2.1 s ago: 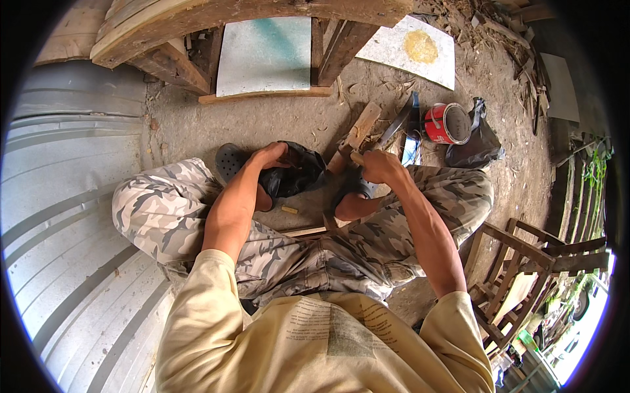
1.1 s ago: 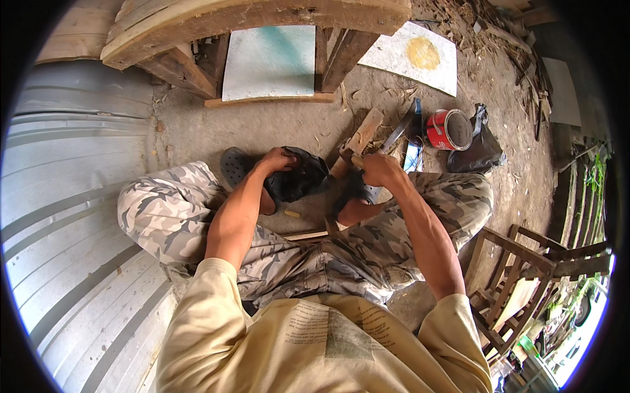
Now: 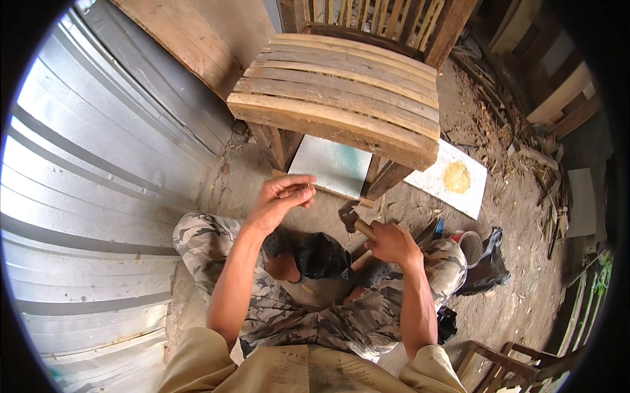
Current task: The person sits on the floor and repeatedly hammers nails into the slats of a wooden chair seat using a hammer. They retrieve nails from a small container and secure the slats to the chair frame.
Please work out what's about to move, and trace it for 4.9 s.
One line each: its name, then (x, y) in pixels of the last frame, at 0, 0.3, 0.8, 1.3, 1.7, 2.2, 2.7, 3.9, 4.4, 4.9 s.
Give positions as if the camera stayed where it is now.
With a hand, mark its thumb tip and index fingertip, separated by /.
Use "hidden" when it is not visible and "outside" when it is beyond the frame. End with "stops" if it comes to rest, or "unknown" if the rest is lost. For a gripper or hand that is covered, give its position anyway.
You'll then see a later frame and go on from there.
claw hammer with wooden handle: (363, 228) (352, 186) (329, 52) (318, 60) (316, 63) (318, 63) (322, 62) (295, 39) (294, 26) (287, 33)
small metal nail: (309, 184) (272, 111) (257, 84) (248, 66) (248, 67) (267, 53) (273, 59) (279, 59) (276, 58) (273, 61)
left hand: (308, 191)/(314, 181) (266, 111)/(270, 107) (245, 56)/(244, 57) (249, 64)/(249, 63) (247, 66)/(247, 64) (272, 52)/(270, 51) (272, 59)/(270, 58) stops
right hand: (367, 244)/(376, 233) (346, 208)/(361, 196) (333, 72)/(343, 59) (325, 82)/(336, 66) (322, 82)/(334, 67) (325, 81)/(336, 67) (327, 80)/(338, 68) (286, 55)/(305, 50) (286, 45)/(303, 38) (287, 50)/(302, 42)

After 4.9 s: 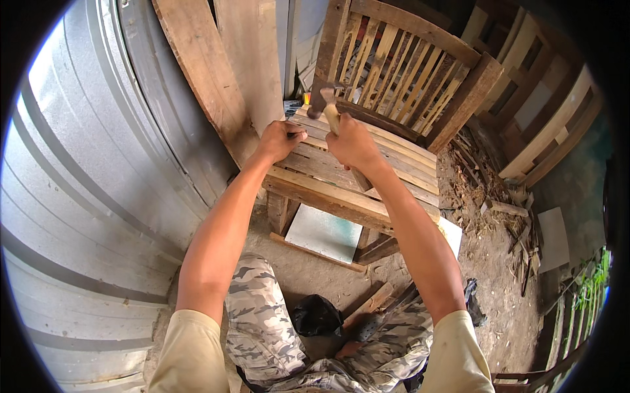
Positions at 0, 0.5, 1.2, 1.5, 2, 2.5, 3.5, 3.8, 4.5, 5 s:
claw hammer with wooden handle: (333, 117) (333, 121) (335, 107) (328, 125) (332, 117) (341, 107) (330, 121) (359, 177) (370, 286) (368, 296)
left hand: (307, 135)/(302, 131) (308, 136)/(303, 132) (298, 135)/(285, 136) (295, 134)/(284, 134) (295, 133)/(284, 134) (297, 133)/(284, 136) (296, 131)/(282, 137) (306, 131)/(290, 114) (361, 176)/(355, 153) (382, 173)/(372, 145)
right hand: (332, 134)/(342, 127) (334, 138)/(341, 129) (334, 122)/(341, 118) (332, 136)/(337, 128) (337, 137)/(341, 130) (340, 129)/(344, 124) (333, 146)/(336, 142) (365, 198)/(368, 195) (369, 301)/(371, 300) (366, 310)/(367, 310)

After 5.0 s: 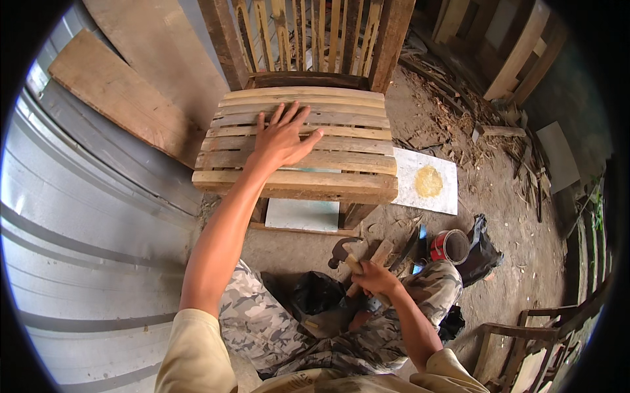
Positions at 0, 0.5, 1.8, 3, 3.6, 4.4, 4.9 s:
claw hammer with wooden handle: (354, 263) (358, 269) (375, 274) (363, 298) (341, 282) (363, 271) (365, 279)
small black plastic bag of nails: (316, 293) (316, 293) (316, 293) (319, 292) (316, 293) (333, 274) (337, 275)
left hand: (321, 133)/(306, 107) (318, 130)/(301, 103) (314, 126)/(297, 101) (328, 302)/(323, 293) (316, 289)/(314, 287) (323, 274)/(324, 267) (322, 284)/(332, 258)
right hand: (355, 278)/(359, 277) (359, 281)/(364, 278) (372, 287)/(379, 284) (369, 307)/(372, 302) (334, 289)/(342, 286) (351, 272)/(358, 274) (353, 282)/(356, 281)

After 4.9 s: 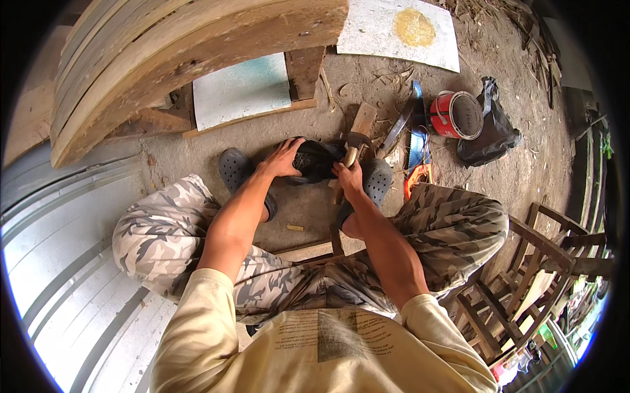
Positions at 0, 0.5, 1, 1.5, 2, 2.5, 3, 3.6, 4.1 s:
left hand: (298, 174)/(303, 138) (295, 176)/(297, 152) (303, 167)/(303, 160) (299, 166)/(297, 162) (297, 164)/(298, 160) (302, 162)/(308, 150) (308, 159)/(306, 152) (302, 156)/(299, 155) (295, 157)/(295, 156)

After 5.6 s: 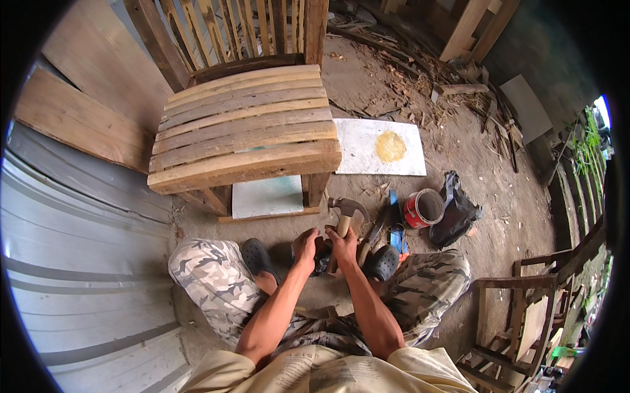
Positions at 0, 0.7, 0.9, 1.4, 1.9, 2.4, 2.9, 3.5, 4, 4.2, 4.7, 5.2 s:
claw hammer with wooden handle: (343, 227) (350, 97) (352, 97) (357, 99) (357, 99) (365, 100) (365, 104) (359, 87) (346, 80) (346, 75) (343, 80) (344, 86)
small metal nail: hidden (301, 92) (304, 103) (305, 104) (315, 92) (313, 92) (314, 91) (316, 88) stops
left hand: (315, 231)/(316, 230) (299, 92)/(295, 90) (302, 103)/(298, 101) (303, 105)/(297, 102) (318, 91)/(311, 93) (315, 93)/(308, 92) (315, 91)/(309, 91) (319, 89)/(313, 87) stops
right hand: (330, 230)/(334, 227) (332, 104)/(338, 99) (333, 101)/(337, 98) (337, 105)/(340, 99) (337, 105)/(340, 98) (347, 106)/(351, 104) (347, 112)/(357, 116) (351, 95)/(363, 99) (340, 89)/(353, 88) (339, 88)/(353, 86) (342, 91)/(353, 88) (343, 97)/(353, 94)

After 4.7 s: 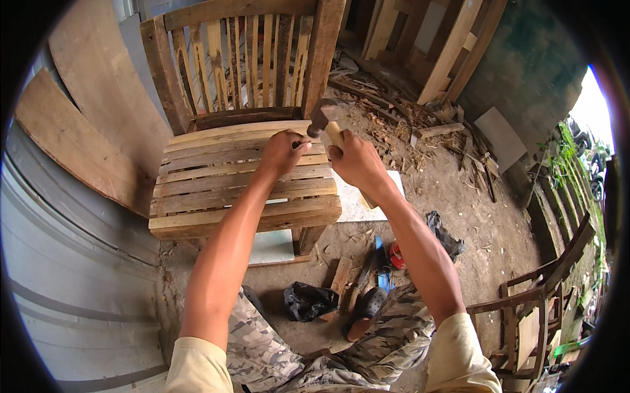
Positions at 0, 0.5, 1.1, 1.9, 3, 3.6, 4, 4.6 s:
claw hammer with wooden handle: (336, 137) (335, 142) (342, 117) (344, 125) (338, 137) (370, 211) (370, 211) (368, 229)
left hand: (311, 146)/(307, 142) (311, 148)/(306, 143) (295, 149)/(292, 145) (295, 150)/(294, 146) (290, 150)/(289, 146) (291, 149)/(288, 142) (291, 149)/(286, 143) (201, 163)/(181, 150)
right hand: (335, 147)/(343, 144) (335, 153)/(343, 150) (338, 130)/(348, 127) (342, 138)/(351, 141) (340, 148)/(348, 144) (363, 215)/(366, 224) (363, 215)/(367, 225) (362, 236)/(366, 243)

